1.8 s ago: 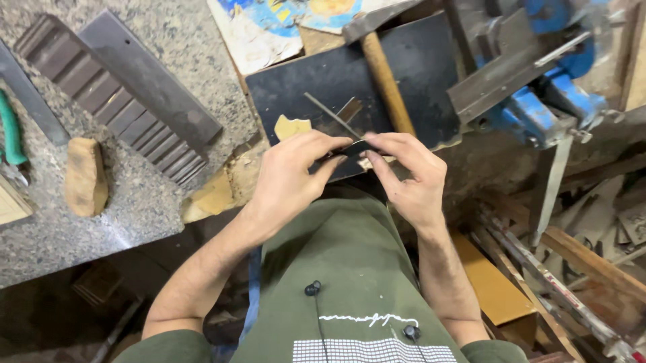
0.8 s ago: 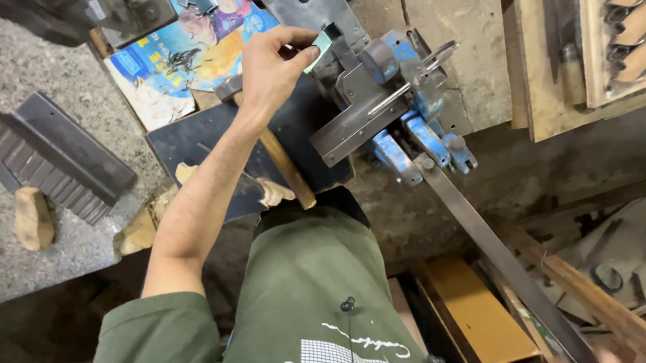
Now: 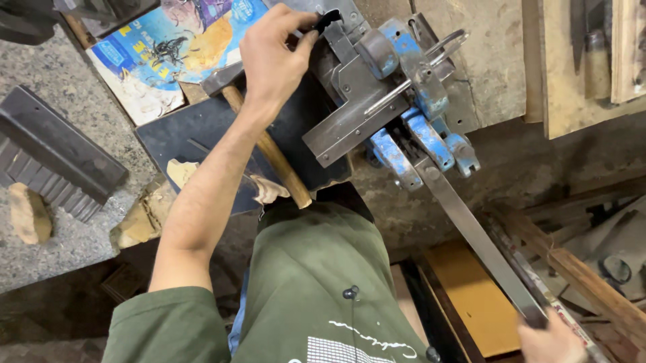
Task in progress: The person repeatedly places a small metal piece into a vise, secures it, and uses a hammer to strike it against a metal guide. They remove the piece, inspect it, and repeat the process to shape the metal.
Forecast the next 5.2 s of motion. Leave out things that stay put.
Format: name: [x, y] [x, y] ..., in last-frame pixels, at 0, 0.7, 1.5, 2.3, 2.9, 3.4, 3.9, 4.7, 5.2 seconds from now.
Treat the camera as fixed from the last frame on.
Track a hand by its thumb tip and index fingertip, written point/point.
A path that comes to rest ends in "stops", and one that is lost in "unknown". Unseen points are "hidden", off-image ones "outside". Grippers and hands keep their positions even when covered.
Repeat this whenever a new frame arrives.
small bent steel strip: [326, 19] [330, 39] [328, 24] [293, 89] [191, 251] [169, 208] [167, 202] [171, 195] [172, 196]
long steel lever of the blue bender: [479, 242] [471, 234] [461, 217] [449, 238] [468, 226] stops
yellow cut-out template: [181, 172] [181, 172] [181, 172] [181, 172] [181, 172] [181, 172] [179, 186] [175, 181] [176, 181]
left hand: [315, 34]/[312, 18] [321, 33]/[327, 23] [304, 37]/[320, 24] [279, 120]/[274, 101] [192, 257]/[194, 236] [169, 221]/[160, 219] [164, 209]/[149, 205] [161, 206]/[149, 199] [158, 206]/[148, 198]
right hand: [520, 301]/[536, 304] [496, 283]/[510, 280] [484, 273]/[495, 273] [456, 288]/[471, 280] [203, 252]/[189, 250] [187, 207]/[177, 202] [185, 197]/[168, 184] [196, 194]/[174, 180] [200, 193]/[177, 178]

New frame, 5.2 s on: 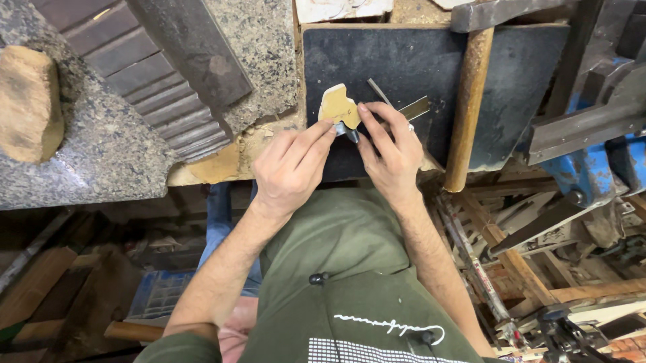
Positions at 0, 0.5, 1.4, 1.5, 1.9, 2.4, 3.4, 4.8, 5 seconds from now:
small bent steel strip: [345, 130] [347, 129] [348, 128] [348, 128] [349, 127] [350, 128] [356, 127] [484, 192] [557, 211]
wooden-handled hammer: [470, 93] [470, 93] [470, 93] [470, 93] [470, 93] [470, 93] [470, 93] [554, 182] [542, 229]
yellow cut-out template: [339, 107] [340, 108] [342, 106] [342, 106] [342, 105] [344, 105] [349, 103] [359, 62] [359, 62]
left hand: [324, 141]/[332, 128] [329, 139]/[335, 126] [329, 136]/[336, 122] [329, 136]/[337, 123] [329, 137]/[337, 122] [330, 136]/[339, 124] [338, 132]/[345, 124] [476, 204]/[477, 188] [562, 217]/[556, 205]
right hand: [362, 134]/[363, 106] [363, 132]/[364, 107] [360, 131]/[365, 108] [361, 132]/[365, 108] [363, 131]/[365, 107] [362, 131]/[368, 109] [365, 130]/[372, 107] [559, 204]/[557, 186] [559, 243]/[569, 225]

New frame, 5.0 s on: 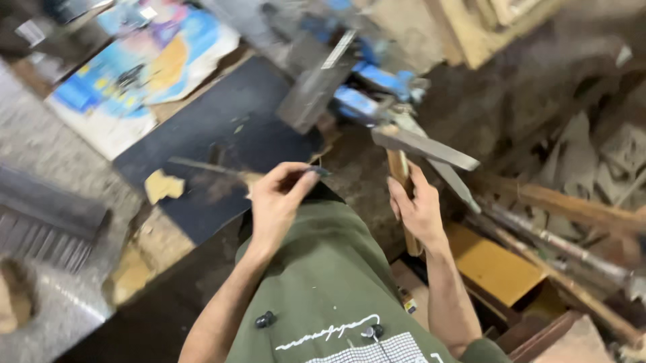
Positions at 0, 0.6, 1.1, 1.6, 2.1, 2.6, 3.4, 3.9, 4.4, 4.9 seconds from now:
small bent steel strip: [317, 171] [444, 122] [442, 117] [435, 119] [441, 123] [405, 138] [178, 199] [190, 187] [196, 184] [196, 184]
wooden-handled hammer: [402, 179] [478, 191] [480, 179] [451, 163] [469, 184] [449, 205] [296, 141] [307, 139] stops
yellow cut-out template: [164, 187] [164, 187] [164, 187] [164, 187] [164, 187] [164, 187] [164, 187] [186, 175] [180, 172] [179, 171]
left hand: [318, 173]/[317, 168] [439, 123]/[431, 121] [438, 120]/[427, 120] [436, 124]/[426, 124] [432, 126]/[424, 125] [400, 140]/[394, 138] [174, 208]/[164, 203] [175, 195]/[165, 186] [183, 192]/[173, 184] [183, 193]/[176, 184]
right hand: [396, 183]/[400, 166] [478, 193]/[493, 173] [472, 167]/[494, 146] [458, 167]/[477, 144] [465, 174]/[484, 156] [447, 205]/[469, 179] [271, 164]/[264, 142] [209, 191]/[193, 166] [215, 189]/[198, 165] [216, 187]/[197, 166]

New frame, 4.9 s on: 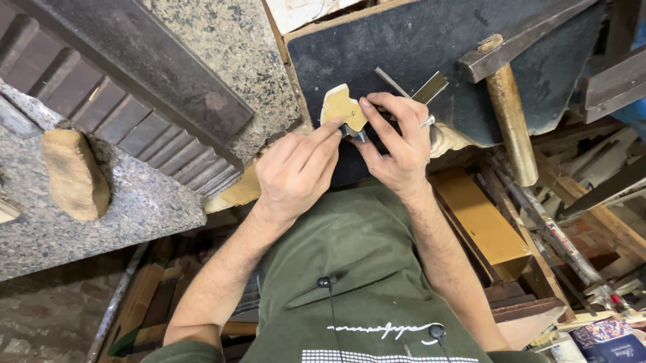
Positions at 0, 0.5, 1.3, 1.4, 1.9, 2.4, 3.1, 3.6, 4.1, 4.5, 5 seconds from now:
small bent steel strip: [351, 132] [351, 133] [350, 133] [350, 133] [350, 134] [351, 135] [352, 134] [406, 159] outside outside outside
long steel lever of the blue bender: [609, 192] [609, 192] [609, 192] [609, 192] [609, 192] [609, 192] [609, 192] [609, 192] [626, 188] [582, 183] [583, 164]
yellow cut-out template: [342, 108] [342, 109] [342, 107] [341, 107] [341, 108] [341, 109] [341, 105] [325, 90] stops
left hand: [332, 142]/[336, 131] [329, 141]/[334, 131] [327, 141]/[334, 130] [327, 141]/[335, 130] [326, 142]/[334, 131] [331, 141]/[341, 128] [331, 140]/[339, 129] [397, 168]/[407, 152] outside outside outside
right hand: [359, 133]/[363, 102] [358, 132]/[363, 105] [356, 133]/[363, 105] [358, 132]/[362, 106] [359, 134]/[364, 107] [359, 133]/[362, 106] [362, 132]/[365, 105] [415, 171]/[428, 158] [607, 213]/[643, 208] [587, 231]/[596, 238] [587, 210]/[593, 212]

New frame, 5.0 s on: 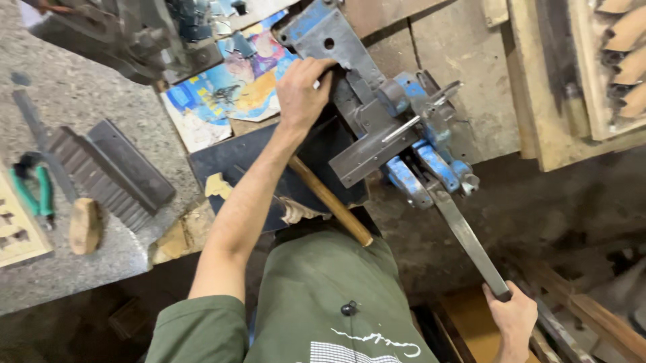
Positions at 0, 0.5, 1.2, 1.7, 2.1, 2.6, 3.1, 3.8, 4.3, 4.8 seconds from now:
small bent steel strip: [331, 67] [336, 70] [225, 170] [172, 209] [189, 206] stops
long steel lever of the blue bender: [469, 242] [481, 253] [444, 247] stops
left hand: [331, 72]/[333, 63] [331, 75]/[333, 67] [210, 176]/[199, 171] [166, 213]/[160, 208] [174, 210]/[170, 201] stops
right hand: [486, 285]/[501, 290] [502, 303]/[517, 307] [337, 230]/[345, 219] [199, 222]/[193, 198] [206, 209]/[195, 189] [211, 208]/[199, 189] stops

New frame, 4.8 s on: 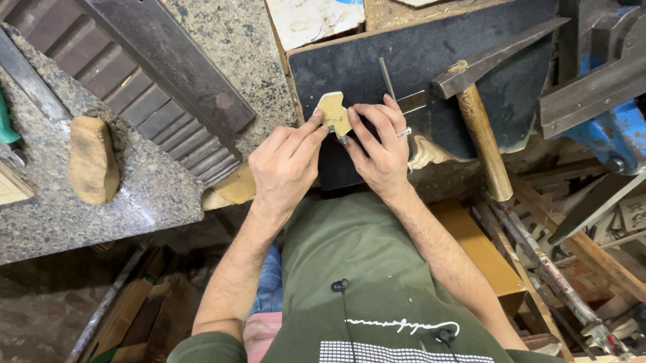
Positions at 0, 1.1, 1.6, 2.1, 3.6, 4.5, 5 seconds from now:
small bent steel strip: [338, 135] [338, 138] [370, 167] [383, 190] [139, 189] stops
wooden-handled hammer: [479, 127] [479, 127] [479, 127] [478, 128] [354, 200] [385, 253] [324, 203]
yellow cut-out template: [333, 113] [335, 113] [328, 93] stops
left hand: [317, 135]/[324, 125] [313, 139]/[325, 124] [350, 165]/[362, 159] [357, 185]/[355, 169] [120, 166]/[113, 152] [121, 166]/[113, 154] [128, 168]/[118, 159]
right hand: [347, 138]/[349, 113] [346, 140]/[350, 112] [379, 173]/[389, 170] [460, 193]/[485, 170] [302, 285]/[304, 280] [296, 298]/[299, 302] [288, 287]/[288, 279]

